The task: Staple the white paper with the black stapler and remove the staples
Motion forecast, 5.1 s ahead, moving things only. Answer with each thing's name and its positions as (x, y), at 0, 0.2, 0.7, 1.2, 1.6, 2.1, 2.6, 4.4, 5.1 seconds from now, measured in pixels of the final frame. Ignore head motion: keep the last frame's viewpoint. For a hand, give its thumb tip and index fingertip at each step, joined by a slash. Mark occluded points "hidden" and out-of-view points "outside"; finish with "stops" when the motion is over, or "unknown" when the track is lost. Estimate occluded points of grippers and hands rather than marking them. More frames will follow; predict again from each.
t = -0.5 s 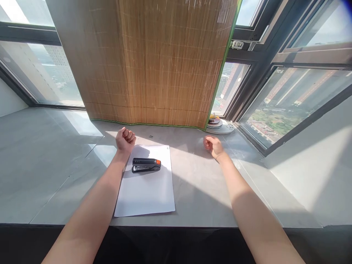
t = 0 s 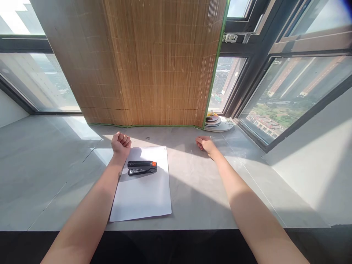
black stapler with orange button: (142, 167) (142, 167) (142, 167) (142, 167) (142, 167) (142, 167) (144, 167) (173, 162) (178, 148)
white paper sheets: (143, 183) (143, 183) (143, 183) (143, 183) (143, 183) (143, 183) (143, 183) (178, 178) (176, 175)
left hand: (122, 132)/(118, 142) (124, 132)/(119, 142) (129, 131)/(124, 141) (145, 137)/(136, 144) (144, 136)/(136, 144) (145, 136)/(136, 144) (138, 133)/(131, 142) unknown
right hand: (195, 139)/(198, 143) (194, 139)/(197, 144) (193, 142)/(197, 147) (191, 143)/(195, 147) (161, 161)/(167, 164) (159, 174)/(162, 170) (157, 173)/(157, 168) (184, 164)/(179, 156) (181, 153)/(179, 150)

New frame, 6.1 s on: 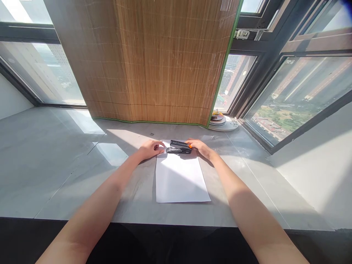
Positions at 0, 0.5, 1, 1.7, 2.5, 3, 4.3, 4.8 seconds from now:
black stapler with orange button: (179, 147) (180, 148) (179, 147) (179, 147) (179, 147) (182, 140) (175, 138) (179, 145)
left hand: (164, 151)/(164, 149) (164, 151)/(164, 149) (164, 150)/(164, 149) (164, 151)/(164, 148) (164, 152)/(164, 148) (156, 135)/(158, 135) (160, 140)/(162, 137) (160, 135)/(158, 133)
right hand: (190, 146)/(183, 148) (190, 147)/(184, 143) (190, 148)/(183, 145) (190, 148)/(184, 145) (181, 153)/(178, 146) (184, 145)/(182, 139) (182, 143)/(176, 139) (182, 151)/(180, 145)

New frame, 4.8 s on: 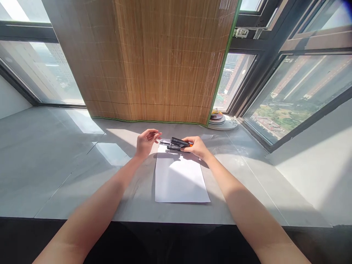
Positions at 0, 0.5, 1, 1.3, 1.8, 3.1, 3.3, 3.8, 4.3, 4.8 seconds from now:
small metal staple strip: (152, 133) (152, 133) (152, 133) (152, 133) (152, 133) (164, 138) hidden hidden hidden hidden
left hand: (160, 134)/(158, 132) (165, 139)/(167, 132) (171, 148)/(170, 140) (171, 150)/(167, 140) (154, 140)/(154, 136) (164, 138)/(164, 136) (165, 141)/(166, 143) (165, 145)/(167, 147) (161, 145)/(162, 145) (169, 149)/(168, 144)
right hand: (182, 150)/(180, 144) (181, 150)/(179, 144) (173, 147)/(172, 146) (177, 143)/(176, 145) (209, 136)/(208, 136) (179, 148)/(173, 140) (179, 148)/(173, 141) (179, 148)/(173, 142) (179, 148)/(174, 143) (176, 152)/(171, 144)

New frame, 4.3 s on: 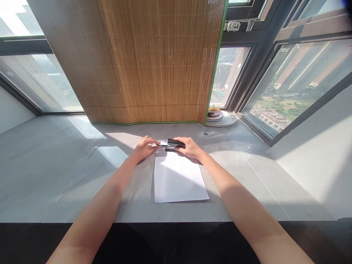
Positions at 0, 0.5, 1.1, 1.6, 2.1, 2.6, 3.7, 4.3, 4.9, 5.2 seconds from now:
black stapler with orange button: (175, 145) (173, 149) (200, 131) (201, 136) (198, 137) (194, 138) (192, 138) (194, 138) (197, 135) (195, 128)
left hand: (158, 146)/(160, 145) (165, 149)/(165, 145) stops
right hand: (177, 148)/(171, 143) (172, 152)/(168, 144) (198, 133)/(198, 127) (199, 139)/(197, 133) (193, 138)/(192, 135) (192, 130)/(194, 139) (192, 133)/(192, 141) (194, 129)/(193, 135) (193, 138)/(196, 133) (193, 130)/(195, 128)

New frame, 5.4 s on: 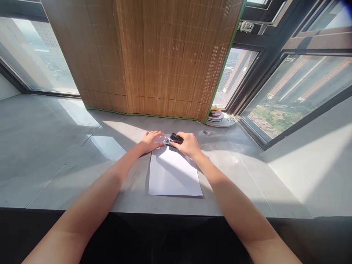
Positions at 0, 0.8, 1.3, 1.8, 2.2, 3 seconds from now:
black stapler with orange button: (175, 140) (177, 148) (177, 148) (174, 146) (190, 149) (215, 153)
white paper sheets: (174, 166) (174, 166) (174, 166) (175, 167) (192, 170) (216, 172)
left hand: (164, 143)/(165, 138) (153, 133)/(155, 132) (141, 132)/(138, 131) stops
right hand: (173, 141)/(176, 140) (182, 141)/(183, 144) (185, 136)/(186, 139) (174, 151)/(165, 138) (192, 154)/(184, 141) (227, 140)/(228, 145)

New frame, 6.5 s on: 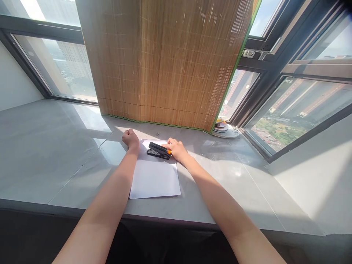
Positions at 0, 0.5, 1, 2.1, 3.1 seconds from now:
black stapler with orange button: (159, 151) (172, 155) (189, 158) (190, 156) (190, 161)
white paper sheets: (155, 170) (168, 173) (185, 176) (183, 173) (185, 172)
right hand: (168, 148)/(162, 149) (182, 151)/(174, 151) (201, 156)/(190, 153) (199, 158)/(196, 150) (201, 163)/(196, 155)

